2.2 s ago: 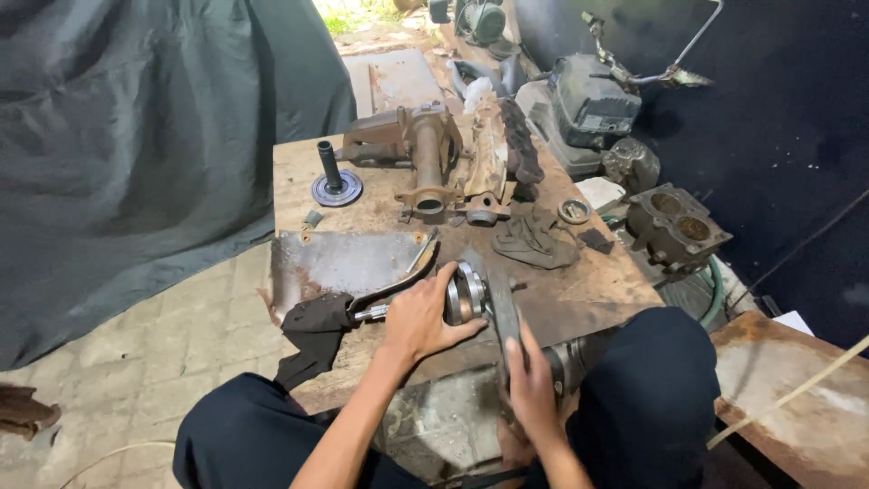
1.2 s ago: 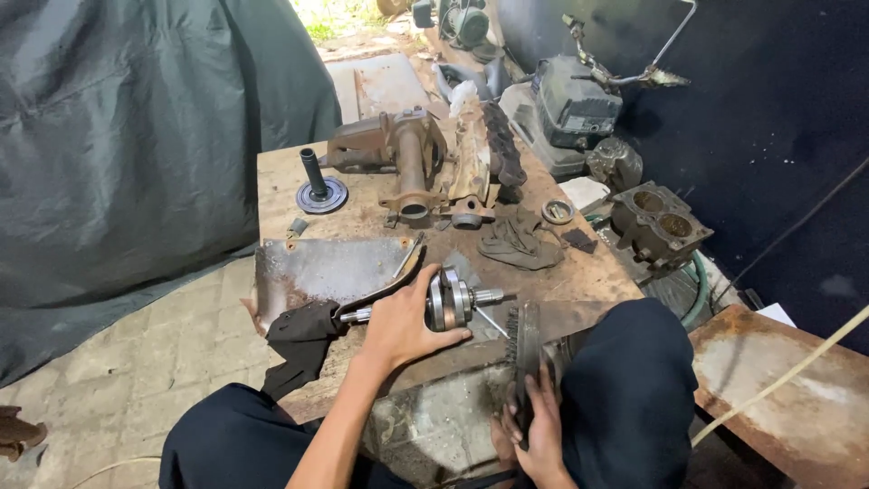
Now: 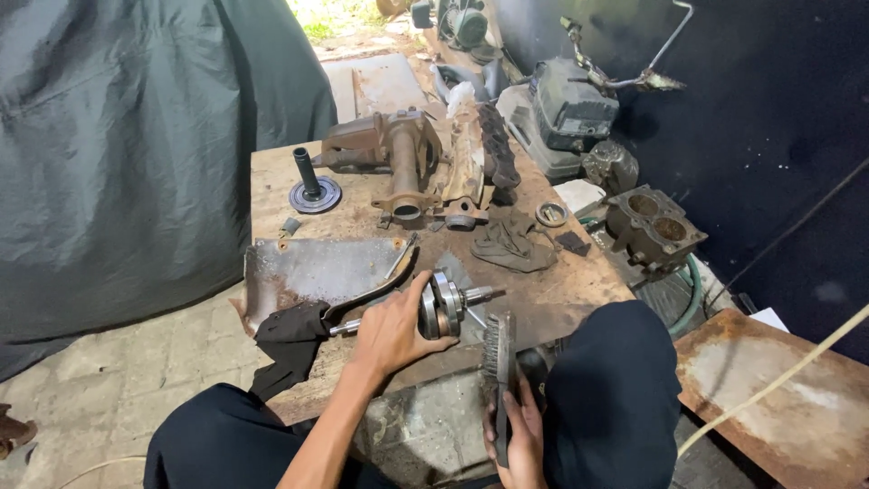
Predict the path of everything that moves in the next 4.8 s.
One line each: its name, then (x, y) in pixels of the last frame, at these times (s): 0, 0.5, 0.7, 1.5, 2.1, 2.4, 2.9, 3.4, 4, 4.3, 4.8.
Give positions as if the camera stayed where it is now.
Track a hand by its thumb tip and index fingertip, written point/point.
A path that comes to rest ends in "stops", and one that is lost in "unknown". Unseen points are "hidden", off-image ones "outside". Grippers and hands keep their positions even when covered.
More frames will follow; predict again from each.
wire brush: (502, 376) (493, 333) (486, 336) (472, 294) (482, 346) (476, 303) (478, 321) (481, 338) (477, 318) (479, 329) (481, 340)
left hand: (451, 339)/(422, 269) (462, 333)/(417, 275) (463, 337)/(415, 268) (461, 335)/(419, 272) (459, 323)/(416, 271) (457, 320)/(417, 270) (454, 314)/(412, 265) (458, 317)/(414, 271) (459, 326)/(422, 270) stops
right hand: (506, 395)/(513, 366) (497, 363)/(505, 319) (490, 361)/(496, 319) (474, 325)/(480, 289) (482, 371)/(491, 337) (479, 328)/(485, 297) (482, 352)/(487, 322) (482, 366)/(490, 333) (480, 343)/(486, 309) (481, 360)/(487, 325) (484, 368)/(491, 336)

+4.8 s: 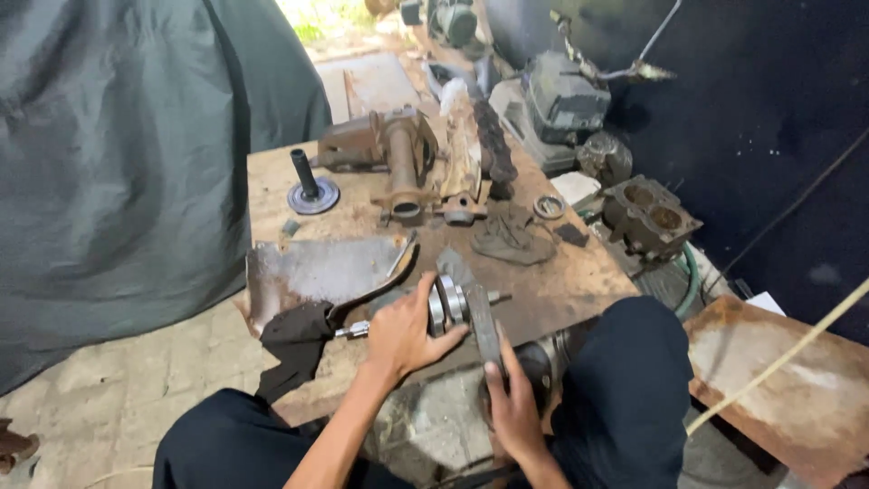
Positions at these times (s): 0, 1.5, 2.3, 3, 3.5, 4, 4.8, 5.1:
wire brush: (486, 337) (482, 299) (488, 326) (482, 302) (487, 315) (488, 322) (479, 294) (489, 320)
left hand: (466, 326)/(429, 271) (458, 343)/(430, 273) (459, 347)/(430, 275) (457, 344)/(430, 273) (455, 345)/(428, 273) (456, 344)/(430, 271) (461, 333)/(429, 268) (464, 332)/(430, 265)
right hand: (490, 364)/(495, 333) (488, 326)/(490, 290) (491, 357)/(497, 326) (485, 327)/(490, 293) (495, 340)/(493, 314) (491, 347)/(492, 315) (486, 316)/(489, 285) (496, 346)/(499, 322)

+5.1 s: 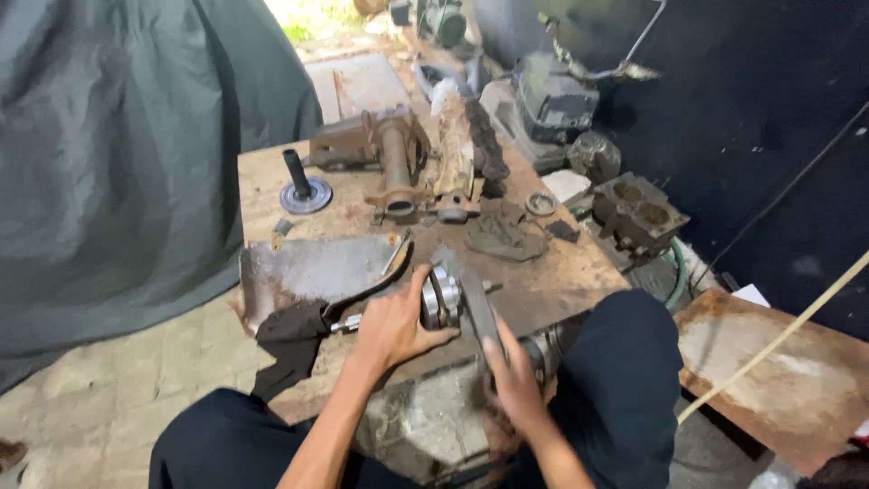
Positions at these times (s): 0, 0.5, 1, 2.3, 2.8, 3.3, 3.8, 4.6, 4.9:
wire brush: (482, 316) (478, 311) (473, 297) (483, 332) (479, 323) (481, 316) (476, 304) (480, 320) (464, 277)
right hand: (489, 343)/(492, 319) (482, 339)/(484, 308) (480, 325)/(484, 297) (489, 361)/(489, 331) (483, 351)/(486, 324) (487, 338)/(486, 310) (485, 329)/(483, 303) (485, 343)/(485, 314) (469, 298)/(476, 275)

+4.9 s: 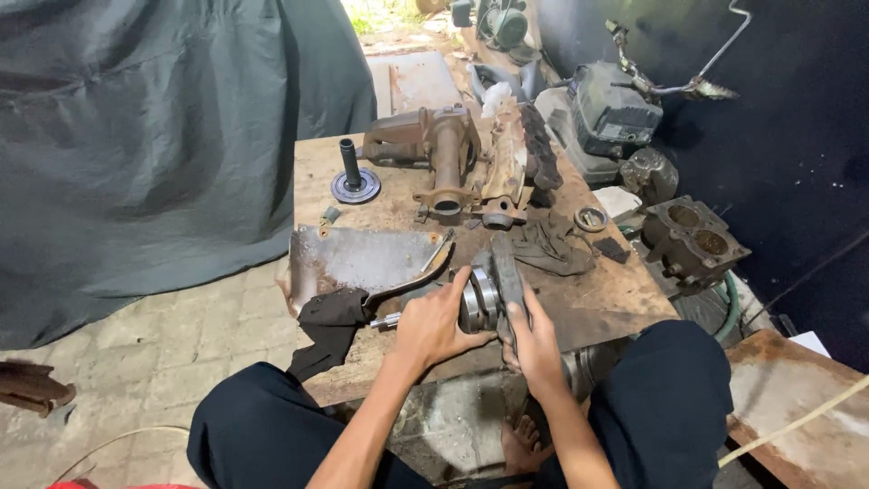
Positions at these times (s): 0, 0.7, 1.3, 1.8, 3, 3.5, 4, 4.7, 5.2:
wire brush: (509, 280) (520, 323) (518, 321) (513, 298) (518, 327) (519, 328) (522, 338) (514, 288) (510, 281)
right hand: (513, 301)/(521, 279) (523, 345)/(525, 316) (519, 346)/(526, 317) (518, 327)/(522, 299) (517, 353)/(523, 327) (519, 354)/(525, 322) (522, 361)/(534, 327) (518, 309)/(524, 287) (516, 308)/(517, 283)

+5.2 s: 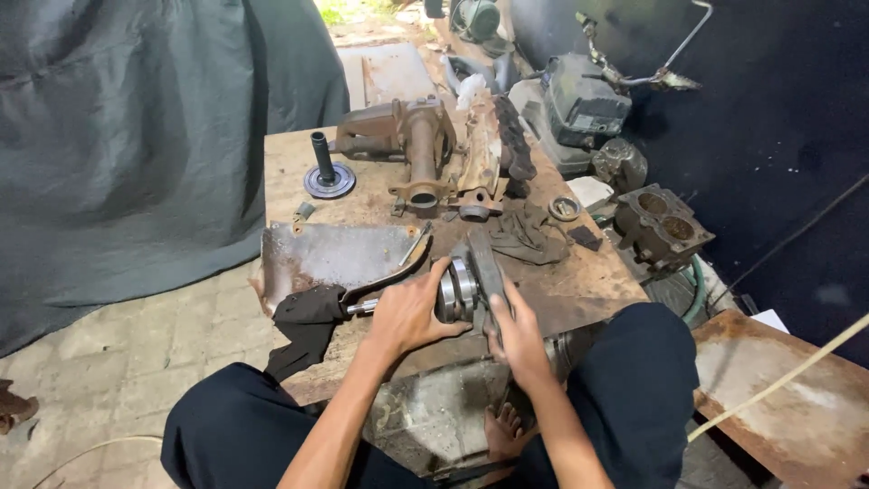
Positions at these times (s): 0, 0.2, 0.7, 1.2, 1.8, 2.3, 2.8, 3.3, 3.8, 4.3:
wire brush: (489, 273) (503, 319) (497, 317) (537, 345) (522, 369) (512, 364) (514, 325) (490, 283) (487, 273) (495, 285)
left hand: (466, 324)/(443, 257) (470, 326)/(443, 257) (472, 329)/(444, 258) (466, 326)/(441, 256) (463, 331)/(437, 256) (458, 331)/(438, 258) (476, 309)/(440, 256) (480, 309)/(434, 258) (484, 331)/(449, 272) (482, 317)/(444, 258)
right hand: (496, 299)/(496, 274) (507, 341)/(510, 313) (500, 346)/(505, 315) (543, 365)/(545, 334) (530, 384)/(524, 356) (519, 385)/(515, 352) (523, 348)/(525, 314) (499, 310)/(496, 274) (500, 290)/(500, 269) (504, 315)/(503, 282)

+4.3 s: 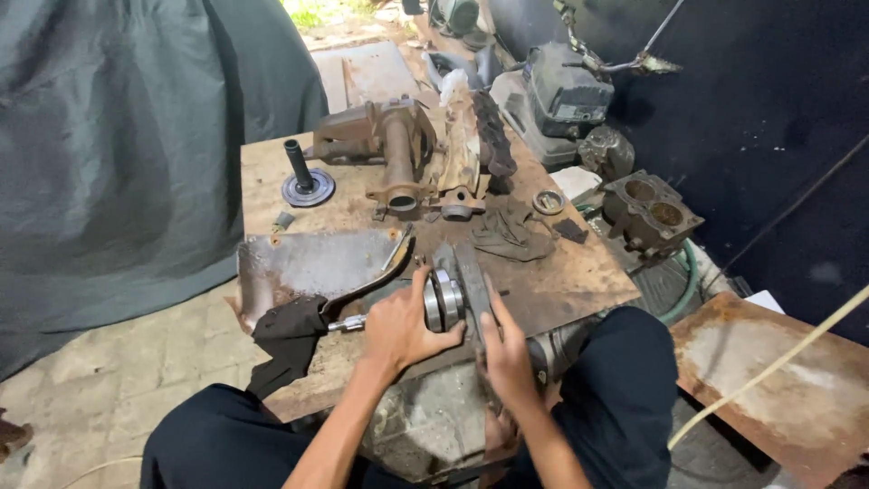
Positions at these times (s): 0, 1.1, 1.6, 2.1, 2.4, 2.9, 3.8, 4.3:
wire brush: (477, 289) (487, 324) (482, 297) (474, 280) (485, 322) (479, 303) (475, 287) (474, 268)
right hand: (486, 320)/(485, 286) (495, 352)/(498, 320) (490, 328)/(493, 293) (483, 304)/(488, 278) (491, 350)/(496, 316) (485, 333)/(490, 298) (485, 316)/(486, 285) (481, 296)/(486, 264)

